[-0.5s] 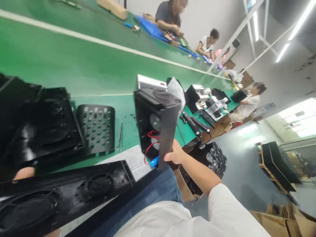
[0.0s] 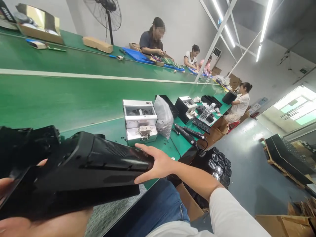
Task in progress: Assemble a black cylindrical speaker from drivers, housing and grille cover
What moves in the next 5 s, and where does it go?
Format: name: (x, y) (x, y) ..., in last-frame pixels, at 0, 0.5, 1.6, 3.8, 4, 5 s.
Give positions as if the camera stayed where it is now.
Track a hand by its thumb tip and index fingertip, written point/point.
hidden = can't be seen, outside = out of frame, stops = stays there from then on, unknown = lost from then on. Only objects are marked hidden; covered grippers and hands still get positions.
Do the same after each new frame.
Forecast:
black speaker housing with drivers and battery: (99, 163) (136, 139) (144, 138) (98, 167) (107, 168) (104, 176)
black speaker grille cover: hidden hidden (65, 184) hidden (63, 192) hidden
right hand: (129, 189)/(130, 145) (147, 163)/(140, 140) (145, 167)/(149, 152) (125, 200)/(124, 155) (129, 199)/(126, 154) (126, 204)/(124, 158)

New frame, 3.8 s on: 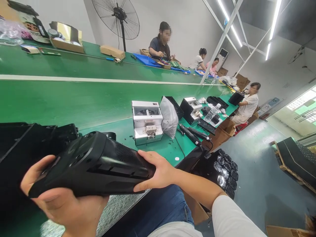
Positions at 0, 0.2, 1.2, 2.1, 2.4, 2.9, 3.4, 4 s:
black speaker housing with drivers and battery: (109, 165) (116, 165) (113, 173) (127, 164) (125, 163) (115, 168) (107, 177) (114, 172)
black speaker grille cover: hidden (78, 183) hidden (66, 199) (62, 199) (48, 209) (46, 208) (25, 222)
right hand: (132, 198)/(132, 154) (135, 197)/(134, 153) (132, 202)/(132, 157) (148, 182)/(155, 148) (147, 184)/(153, 148) (143, 186)/(147, 150) (138, 188)/(139, 154) (146, 191)/(149, 156)

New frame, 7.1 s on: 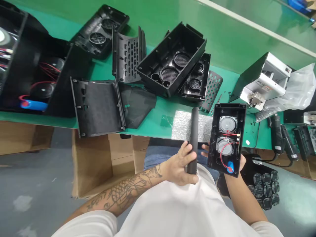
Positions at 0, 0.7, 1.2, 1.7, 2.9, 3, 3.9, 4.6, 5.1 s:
black speaker housing with drivers and battery: hidden (213, 149) (218, 138) (214, 136) (218, 119) (221, 114) (203, 127) (199, 128) (200, 129)
black speaker grille cover: (194, 140) (187, 155) (184, 139) (193, 136) (201, 117) (203, 112) (199, 140) (197, 140) (196, 142)
left hand: (191, 179)/(192, 172) (185, 155)/(197, 147) (190, 160)/(194, 135) (203, 167)/(200, 129) (209, 132)/(214, 113) (213, 126)/(217, 109) (203, 146)/(210, 137) (187, 144)/(181, 108) (183, 139)/(179, 114)

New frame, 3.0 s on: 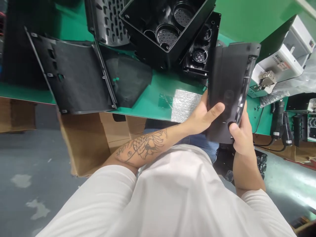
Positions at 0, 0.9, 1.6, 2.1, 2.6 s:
black speaker housing with drivers and battery: (232, 92) (209, 107) (203, 109) stops
black speaker grille cover: (211, 89) (203, 122) (200, 122) stops
left hand: (224, 104)/(226, 88) (209, 128)/(214, 119) (189, 126)/(184, 83) (184, 121)/(181, 91) (182, 121)/(180, 92)

